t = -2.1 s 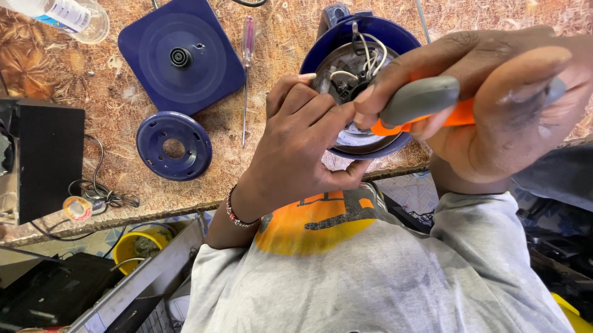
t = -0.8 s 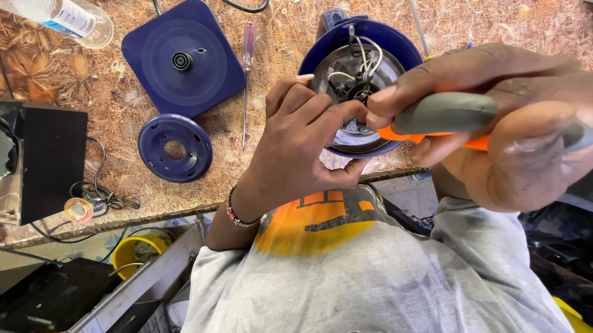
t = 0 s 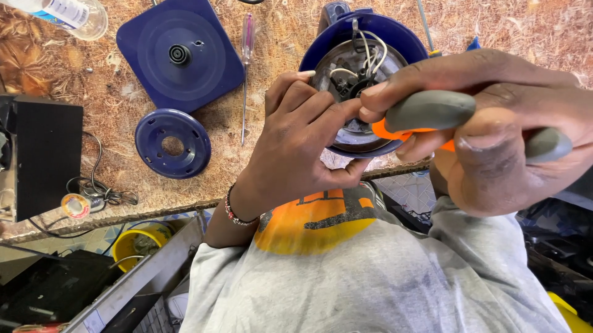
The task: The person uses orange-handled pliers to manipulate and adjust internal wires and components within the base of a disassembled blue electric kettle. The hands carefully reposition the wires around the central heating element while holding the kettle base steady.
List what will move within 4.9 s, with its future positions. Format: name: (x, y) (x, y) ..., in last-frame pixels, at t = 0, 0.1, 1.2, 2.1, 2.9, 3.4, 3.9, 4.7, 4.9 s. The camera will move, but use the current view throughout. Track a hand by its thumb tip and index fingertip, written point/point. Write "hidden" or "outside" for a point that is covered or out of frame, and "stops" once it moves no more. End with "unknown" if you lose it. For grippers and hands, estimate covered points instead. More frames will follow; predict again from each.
orange and gray pliers: (426, 125) (425, 122) (422, 110) (419, 114) (463, 110) (437, 128) (441, 127) (454, 125) (446, 119)
left hand: (369, 149)/(360, 106) (369, 149)/(358, 106) (368, 149)/(363, 106) (369, 149)/(358, 111) (369, 150)/(370, 118) (372, 152)/(364, 110) (371, 148)/(366, 115) stops
right hand: (487, 136)/(456, 144) (486, 138)/(448, 146) (489, 90)/(416, 126) (479, 105)/(406, 132) (542, 89)/(475, 128) (524, 144)/(438, 142) (539, 119)/(445, 146) (504, 170)/(427, 175) (492, 165)/(415, 149)

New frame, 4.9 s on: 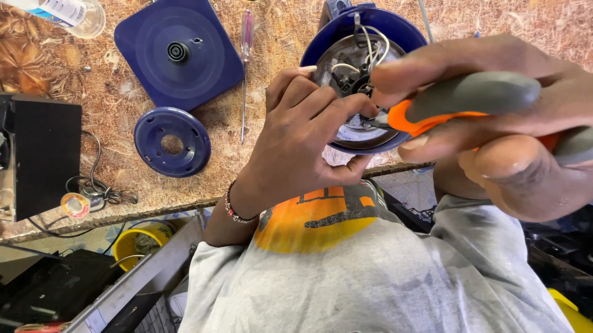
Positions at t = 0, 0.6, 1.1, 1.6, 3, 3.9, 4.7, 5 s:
orange and gray pliers: (449, 111) (438, 104) (442, 114) (494, 140) (435, 105) (423, 109) (449, 141) (442, 120)
left hand: (368, 145)/(369, 111) (369, 145)/(365, 112) (369, 144)/(364, 106) (371, 142)/(373, 108) (370, 144)/(366, 105) (376, 142)/(358, 108) (373, 144)/(371, 103) (375, 146)/(360, 103)
right hand: (496, 157)/(417, 143) (518, 115)/(410, 126) (561, 88)/(425, 173) (502, 211)/(421, 215) (463, 148)/(383, 116) (470, 152)/(408, 150) (499, 196)/(409, 183) (505, 166)/(415, 162)

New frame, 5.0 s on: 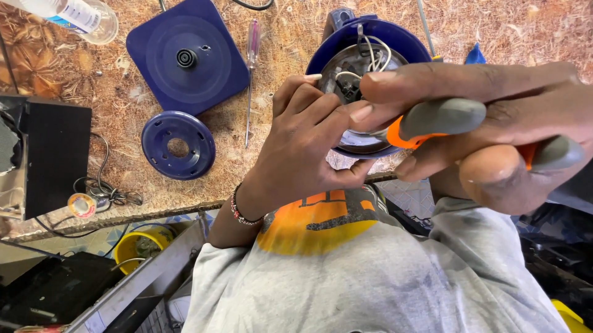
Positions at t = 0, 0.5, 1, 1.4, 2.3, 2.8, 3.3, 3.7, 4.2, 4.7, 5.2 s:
orange and gray pliers: (435, 128) (434, 106) (430, 113) (436, 107) (421, 113) (483, 121) (443, 122) (446, 116) (442, 119) (506, 136) (449, 112)
left hand: (375, 152)/(360, 111) (371, 150)/(369, 119) (374, 150)/(366, 109) (374, 148)/(370, 112) (375, 151)/(364, 113) (371, 151)/(375, 117) (372, 150)/(373, 115) (374, 149)/(375, 115) (375, 150)/(374, 113) (374, 150)/(375, 117) (374, 148)/(375, 118)
right hand: (491, 169)/(411, 167) (490, 129)/(405, 120) (479, 151)/(388, 138) (473, 136)/(443, 142) (465, 141)/(390, 141) (562, 131)/(488, 159) (522, 165)/(418, 137) (522, 143)/(419, 132) (514, 150)/(413, 142) (497, 187)/(460, 130) (552, 145)/(422, 123)

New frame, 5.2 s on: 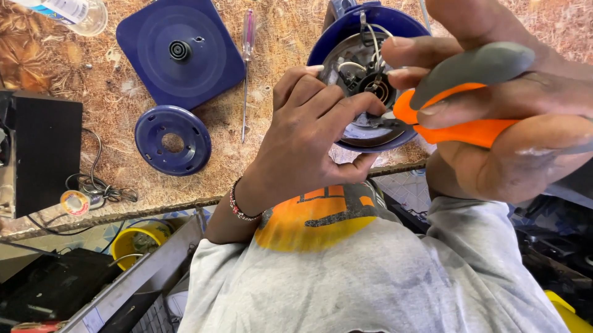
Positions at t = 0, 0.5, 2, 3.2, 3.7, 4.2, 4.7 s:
orange and gray pliers: (454, 104) (451, 106) (441, 120) (431, 155) (425, 139) (424, 135) (465, 229)
blue electric kettle body: (372, 80) (372, 80) (375, 81) (356, 98) stops
left hand: (373, 142)/(375, 111) (376, 144)/(376, 109) (380, 142)/(373, 106) (353, 163)/(358, 127) (360, 161)/(355, 125) (364, 162)/(360, 122) (367, 159)/(367, 123)
right hand: (565, 139)/(424, 115) (562, 138)/(425, 129) (528, 153)/(429, 154) (525, 195)/(418, 187) (537, 165)/(415, 176) (546, 158)/(416, 175) unknown

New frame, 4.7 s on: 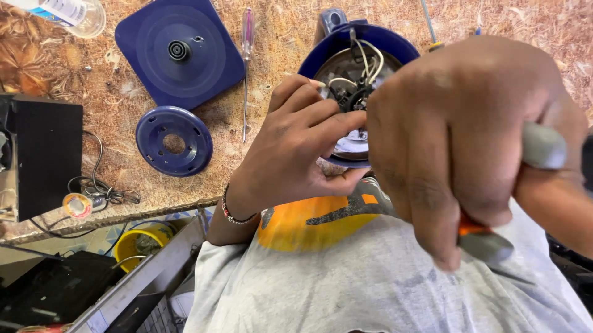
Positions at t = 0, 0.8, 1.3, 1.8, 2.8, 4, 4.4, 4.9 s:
orange and gray pliers: (473, 227) (449, 125) (445, 118) (472, 131) (442, 130) (509, 179) (447, 154) (441, 140)
left hand: (369, 158)/(369, 123) (371, 157)/(376, 125) (372, 158)/(375, 124) (375, 158)/(375, 120) (368, 156)/(375, 125) (372, 156)/(379, 124) (380, 156)/(377, 116) (381, 158)/(374, 118)

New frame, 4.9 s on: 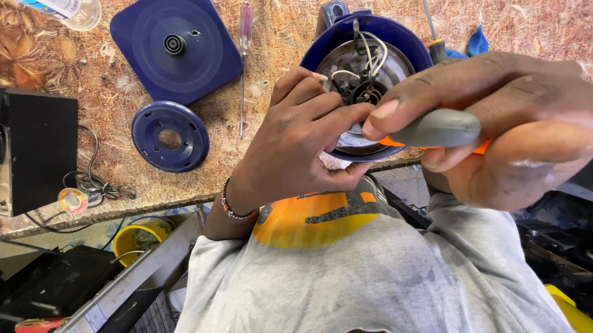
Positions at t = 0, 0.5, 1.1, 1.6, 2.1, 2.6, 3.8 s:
orange and gray pliers: (434, 134) (488, 174) (439, 134) (448, 139) (487, 163) (452, 132) (456, 147)
right hand: (526, 151)/(451, 157) (542, 201)/(549, 187) (557, 154)/(440, 154) (565, 126)/(454, 159) (513, 199)/(535, 194) (568, 129)/(457, 153) (547, 213)/(553, 205)

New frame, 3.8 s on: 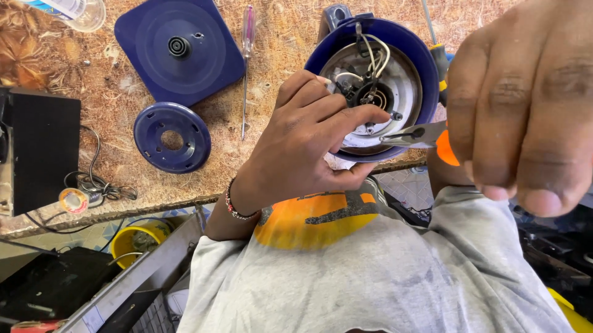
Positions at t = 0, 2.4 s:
orange and gray pliers: (459, 148) (490, 148)
blue electric kettle body: (371, 89) (399, 99)
left hand: (376, 149)/(379, 120) (260, 142)/(265, 135)
right hand: (549, 212)/(554, 204) (525, 156)/(498, 143)

